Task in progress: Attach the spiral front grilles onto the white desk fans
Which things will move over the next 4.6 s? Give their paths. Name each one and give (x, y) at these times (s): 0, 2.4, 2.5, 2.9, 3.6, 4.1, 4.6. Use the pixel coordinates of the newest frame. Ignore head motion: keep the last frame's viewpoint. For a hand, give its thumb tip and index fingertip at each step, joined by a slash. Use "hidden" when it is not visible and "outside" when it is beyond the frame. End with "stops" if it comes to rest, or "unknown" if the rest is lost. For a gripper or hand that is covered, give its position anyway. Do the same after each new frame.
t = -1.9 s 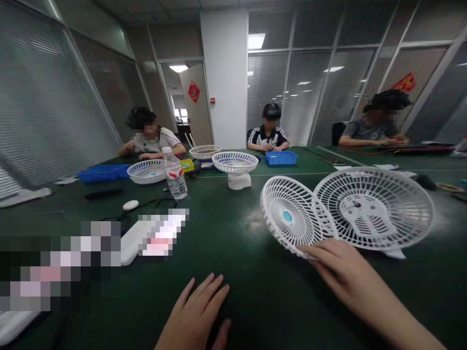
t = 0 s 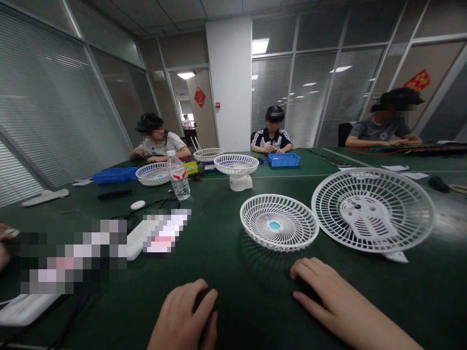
white spiral front grille with blue center: (278, 223) (278, 224) (278, 224) (278, 224) (277, 228) (275, 229) (260, 220)
right hand: (296, 292)/(291, 286) (305, 277)/(295, 249) (305, 273)/(297, 243) (304, 272)/(296, 251) (323, 247)/(316, 240) (303, 220)/(302, 199) (292, 218)/(288, 211)

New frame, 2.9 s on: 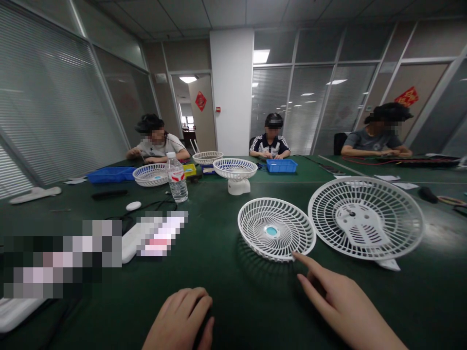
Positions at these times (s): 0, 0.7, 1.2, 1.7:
white spiral front grille with blue center: (275, 229) (274, 234) (272, 234) (258, 225)
left hand: (206, 317)/(214, 303) (209, 316)/(214, 304) (222, 223)/(224, 220) (237, 209)/(251, 211)
right hand: (300, 278)/(292, 257) (319, 253)/(312, 246) (300, 226)/(299, 205) (289, 224)/(285, 217)

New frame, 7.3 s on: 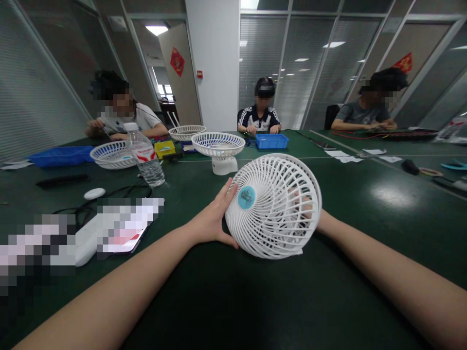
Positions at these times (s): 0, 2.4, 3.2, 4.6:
white spiral front grille with blue center: (270, 204) (271, 201) (271, 201) (263, 189)
white desk fan body with rear grille: (283, 209) (283, 207) (282, 206) (272, 194)
left hand: (236, 251)/(236, 184) (241, 238)/(236, 183) (234, 198)/(234, 187) (230, 198)/(226, 186)

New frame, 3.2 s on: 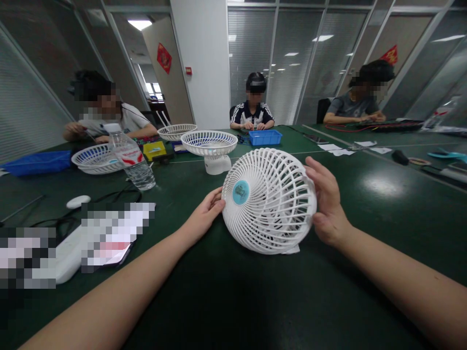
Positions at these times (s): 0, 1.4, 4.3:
white spiral front grille with blue center: (266, 200) (258, 188) (322, 157)
white desk fan body with rear grille: (277, 204) (267, 192) (372, 157)
left hand: (227, 199)/(227, 187) (223, 199)/(220, 186) (226, 216)/(231, 209)
right hand: (310, 213)/(304, 172) (296, 191)/(289, 189) (309, 181)/(307, 170)

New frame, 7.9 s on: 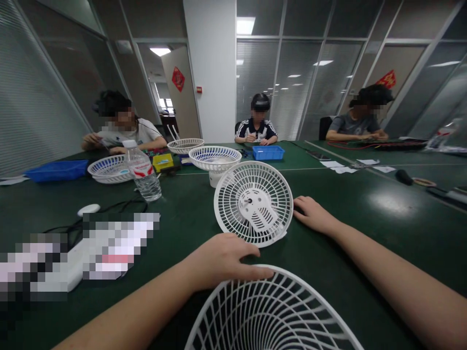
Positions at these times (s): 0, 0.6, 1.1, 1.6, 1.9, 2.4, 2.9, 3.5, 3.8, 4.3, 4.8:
white spiral front grille with blue center: (270, 321) (296, 297) (244, 171) (220, 166) (220, 168) (251, 187) (251, 196) (250, 202) stops
white desk fan body with rear grille: (253, 204) (253, 203) (256, 211) (256, 211) (254, 207) (253, 217) (252, 216) (252, 210) stops
left hand: (255, 279)/(275, 271) (236, 256)/(248, 246) (221, 218)/(221, 212) (208, 199)/(217, 202) (207, 201)/(219, 202) (218, 206)/(227, 213) (219, 209)/(214, 197) (217, 207)/(215, 201) stops
right hand: (292, 212)/(290, 210) (292, 213)/(290, 209) (290, 212)/(290, 208) (299, 197)/(292, 182) (286, 216)/(289, 186) (286, 228)/(293, 190) (280, 228)/(290, 192) (278, 237)/(285, 207) (277, 235)/(284, 207) stops

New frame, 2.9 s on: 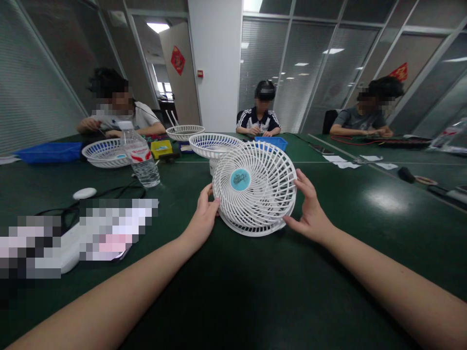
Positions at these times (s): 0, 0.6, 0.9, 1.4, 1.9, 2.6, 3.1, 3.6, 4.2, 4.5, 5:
white desk fan body with rear grille: (255, 204) (255, 198) (255, 199) (255, 199) (255, 198) (255, 201) (261, 191) (256, 191) (257, 192) (257, 192) (258, 197)
right hand: (282, 218)/(295, 182) (279, 227)/(289, 197) (278, 225)/(288, 197) (280, 224)/(288, 198) (281, 222)/(287, 198) (282, 222)/(294, 192) (281, 220)/(290, 180) (282, 218)/(290, 181) (280, 220)/(288, 182) (280, 222)/(290, 184) (281, 220)/(295, 178)

